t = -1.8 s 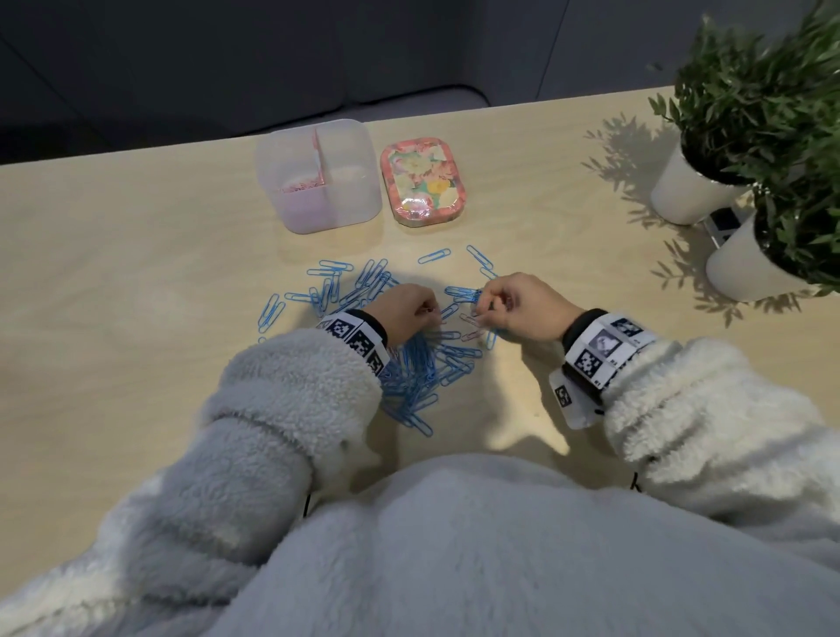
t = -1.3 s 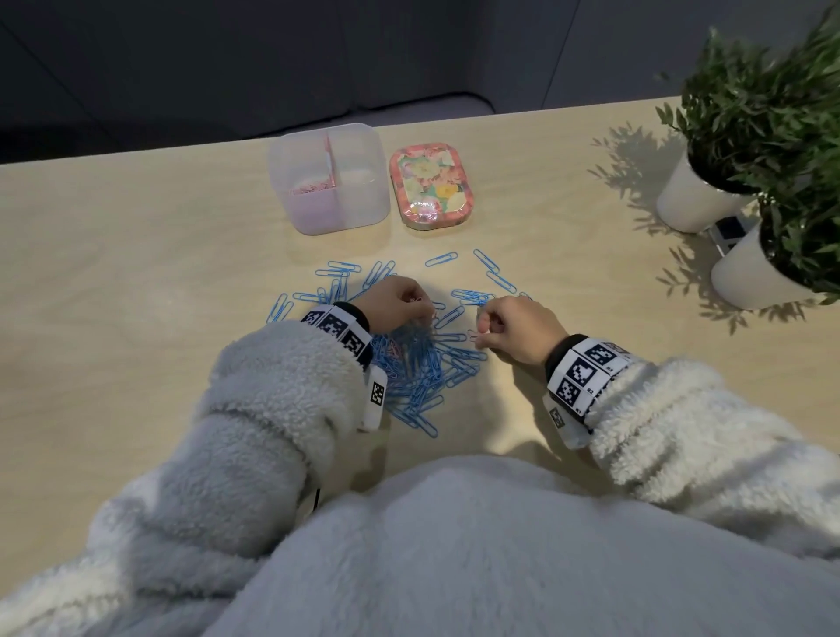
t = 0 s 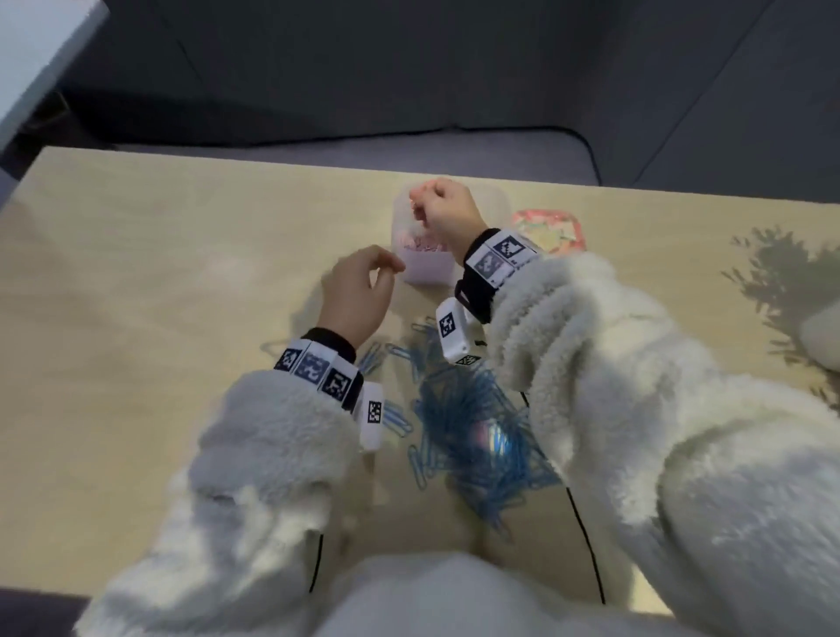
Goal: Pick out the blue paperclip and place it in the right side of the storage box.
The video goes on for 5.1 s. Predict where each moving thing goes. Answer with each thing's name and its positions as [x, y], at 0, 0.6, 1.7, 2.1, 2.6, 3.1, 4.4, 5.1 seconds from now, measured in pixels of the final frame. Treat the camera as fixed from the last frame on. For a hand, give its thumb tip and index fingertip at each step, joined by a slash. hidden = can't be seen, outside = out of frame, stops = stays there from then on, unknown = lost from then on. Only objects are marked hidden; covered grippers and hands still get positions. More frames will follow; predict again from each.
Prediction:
pile of blue paperclips: [472, 433] [472, 420] [485, 433] [487, 436] [489, 423] stops
pink paperclip: hidden hidden hidden hidden hidden [473, 438] [497, 449] [502, 449]
pink paperclip: hidden hidden hidden hidden hidden [463, 447] [439, 442] [439, 407]
left hand: [385, 269]/[404, 269] [449, 424]/[443, 408] [459, 424]/[455, 414] [469, 436]/[468, 435] [469, 418]/[469, 418] [451, 443]/[446, 433] [437, 426]/[448, 424] [444, 408]/[438, 399]
right hand: [421, 196]/[413, 202] [482, 415]/[466, 406] [523, 401]/[519, 402] [538, 399]/[534, 408] [507, 416]/[512, 426] [484, 444]/[490, 448] [493, 453]/[493, 443] [498, 448]/[495, 441]

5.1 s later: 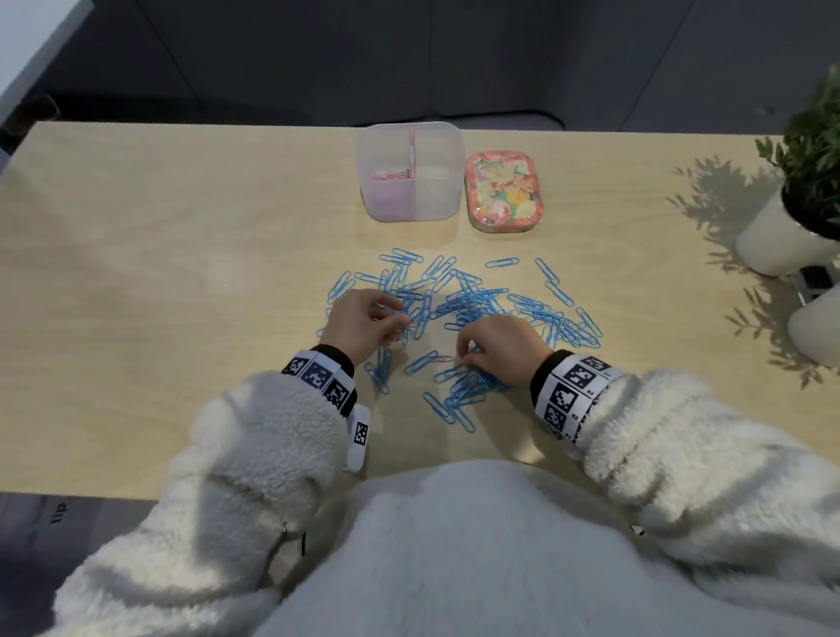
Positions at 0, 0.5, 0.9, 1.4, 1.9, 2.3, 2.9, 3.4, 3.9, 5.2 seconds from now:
pile of blue paperclips: [450, 328] [450, 328] [450, 328] [450, 328] [450, 328] [450, 328] [466, 333] [455, 338] [448, 341] [459, 346]
pink paperclip: [463, 355] [471, 344] [491, 292] [407, 136] hidden hidden hidden hidden hidden hidden
pink paperclip: [403, 317] [429, 327] [414, 311] [395, 290] hidden hidden hidden hidden hidden hidden
left hand: [408, 318]/[402, 310] [434, 329]/[429, 335] [448, 351]/[439, 349] [399, 280]/[395, 299] [390, 145]/[394, 148] [399, 161]/[397, 150] [459, 343]/[468, 309] [377, 268]/[370, 255] [432, 283]/[432, 271] [440, 147]/[446, 155]
right hand: [460, 354]/[458, 351] [470, 326]/[463, 334] [504, 291]/[489, 290] [418, 139]/[395, 132] [475, 175]/[461, 154] [502, 324]/[520, 298] [540, 332]/[554, 315] [548, 268]/[552, 265] [440, 306]/[449, 281] [483, 204]/[466, 211]

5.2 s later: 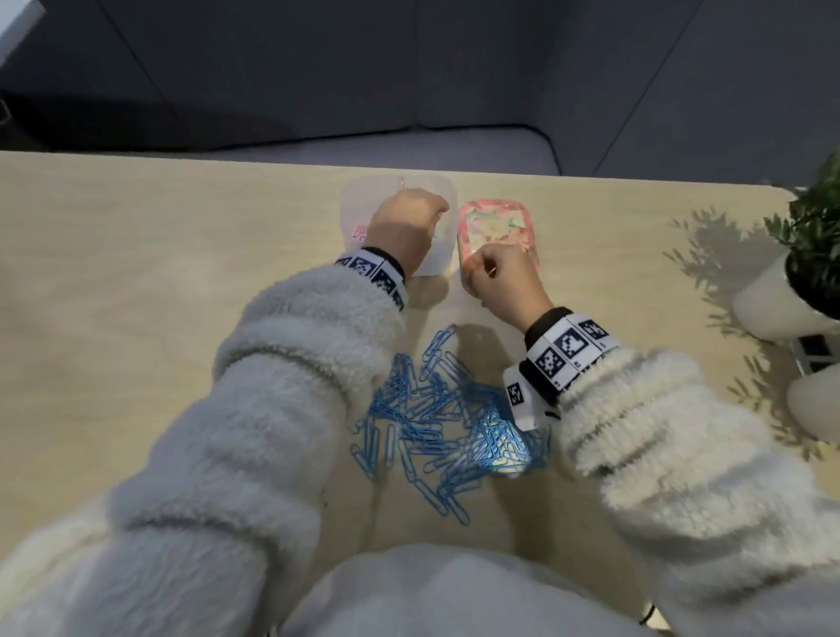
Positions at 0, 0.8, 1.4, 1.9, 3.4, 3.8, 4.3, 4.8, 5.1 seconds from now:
pile of blue paperclips: [453, 427] [439, 434] [462, 434] [462, 434] [422, 435] [462, 430] stops
bunch of blue paperclips: hidden [438, 382] [433, 202] hidden hidden hidden hidden hidden hidden
bunch of blue paperclips: hidden [417, 372] [409, 349] [436, 198] hidden hidden hidden hidden hidden
bunch of blue paperclips: hidden hidden hidden hidden [404, 384] [440, 273] hidden hidden hidden
bunch of blue paperclips: hidden hidden hidden hidden [373, 393] [377, 380] [401, 232] hidden hidden
left hand: [433, 210]/[438, 214] [418, 375]/[410, 359] [406, 356]/[409, 348] [427, 207]/[426, 204] [361, 389]/[362, 382] [365, 380]/[369, 374] [382, 234]/[388, 235] [416, 218]/[423, 216] [432, 369]/[433, 351]
right hand: [479, 270]/[461, 279] [443, 379]/[437, 371] [436, 213]/[443, 214] [492, 236]/[479, 235] [410, 382]/[400, 376] [435, 276]/[433, 276] [430, 206]/[436, 197] [501, 252]/[487, 253] [535, 375]/[528, 363]

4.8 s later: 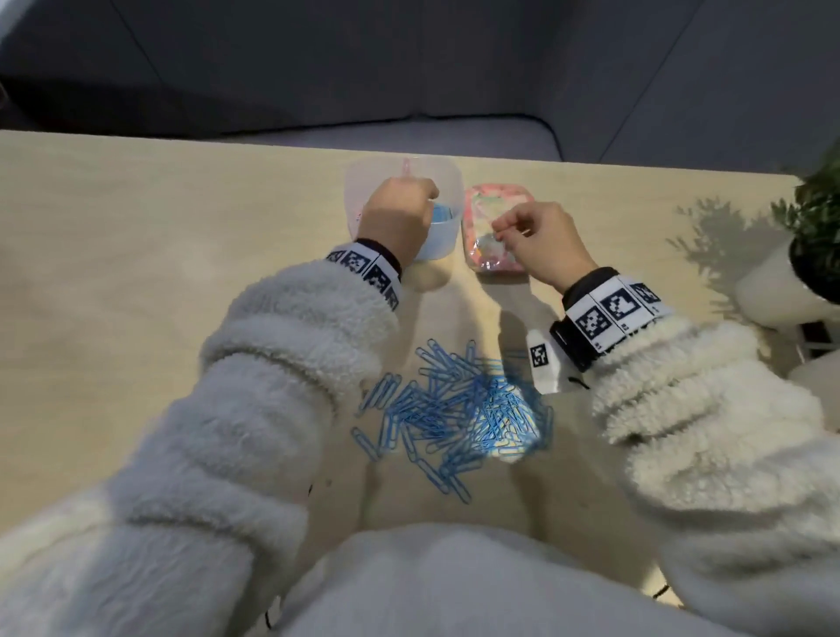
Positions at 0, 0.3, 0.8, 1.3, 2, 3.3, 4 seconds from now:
pile of blue paperclips: [462, 414] [462, 414] [463, 413] [459, 417] [455, 422] [455, 422] [435, 423]
bunch of blue paperclips: hidden hidden hidden [476, 365] [447, 181] hidden hidden
bunch of blue paperclips: hidden hidden hidden [434, 363] [413, 300] hidden hidden
left hand: [421, 199]/[428, 198] [435, 351]/[436, 334] [452, 385]/[445, 350] [430, 365]/[428, 356] [409, 307]/[405, 302] [431, 188]/[424, 196] [370, 433]/[363, 403]
right hand: [506, 234]/[491, 236] [538, 359]/[531, 347] [466, 395]/[486, 364] [473, 367]/[473, 361] [449, 171]/[454, 163] [506, 338]/[494, 329] [474, 425]/[469, 378]

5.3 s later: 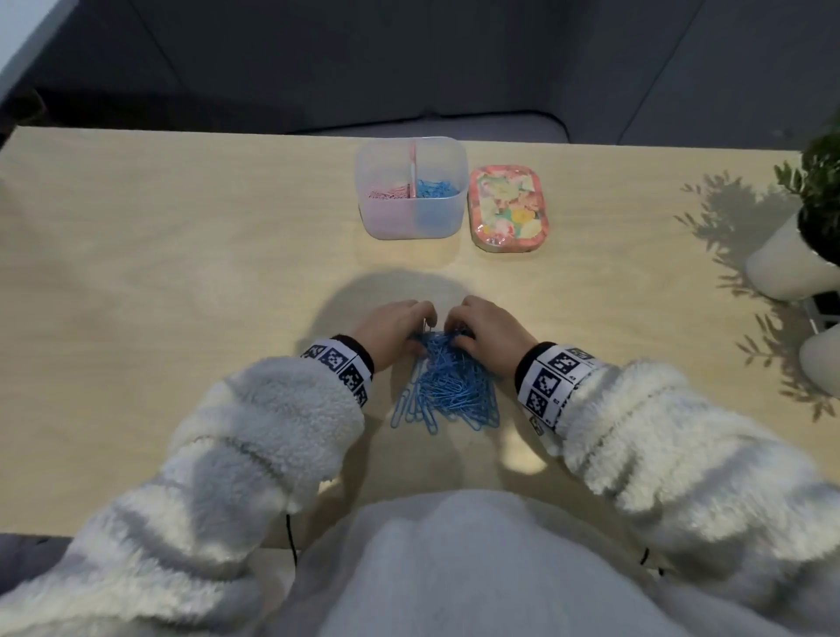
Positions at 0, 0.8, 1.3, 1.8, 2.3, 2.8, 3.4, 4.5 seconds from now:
bunch of blue paperclips: [454, 339] [446, 180] hidden hidden hidden hidden hidden hidden
bunch of blue paperclips: [425, 338] [423, 248] [441, 174] hidden hidden hidden hidden hidden
bunch of blue paperclips: hidden hidden hidden hidden [444, 346] [474, 290] [455, 178] hidden
left hand: [426, 347]/[427, 322] [417, 264]/[415, 250] [439, 181]/[437, 163] [420, 348]/[422, 323] [416, 338]/[413, 332] [412, 330]/[407, 327] [417, 248]/[419, 249] [431, 413]/[427, 335]
right hand: [451, 342]/[448, 330] [453, 174]/[456, 172] [506, 247]/[488, 251] [463, 328]/[467, 328] [444, 349]/[442, 339] [472, 283]/[475, 276] [459, 149]/[454, 159] [455, 395]/[465, 341]

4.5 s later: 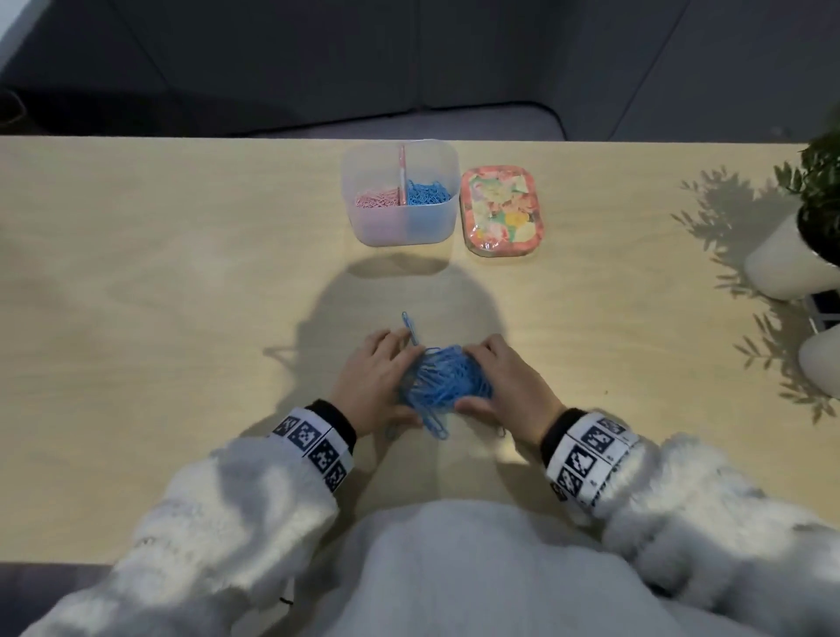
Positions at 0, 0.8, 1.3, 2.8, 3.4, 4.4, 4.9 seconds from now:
bunch of blue paperclips: hidden [457, 353] [471, 235] hidden hidden hidden hidden
bunch of blue paperclips: hidden hidden hidden hidden hidden [469, 339] [439, 142]
bunch of blue paperclips: hidden hidden hidden hidden hidden [416, 355] [411, 317]
left hand: [427, 425]/[422, 345] [422, 358]/[425, 347] [408, 349]/[413, 341] [412, 356]/[407, 326] [426, 410]/[405, 349] [421, 361]/[418, 351] [419, 323]/[412, 320]
right hand: [451, 407]/[460, 350] [457, 355]/[446, 343] [463, 223]/[462, 209] [440, 294]/[428, 284] [495, 436]/[482, 340] [466, 332]/[455, 327] [442, 158]/[438, 156]

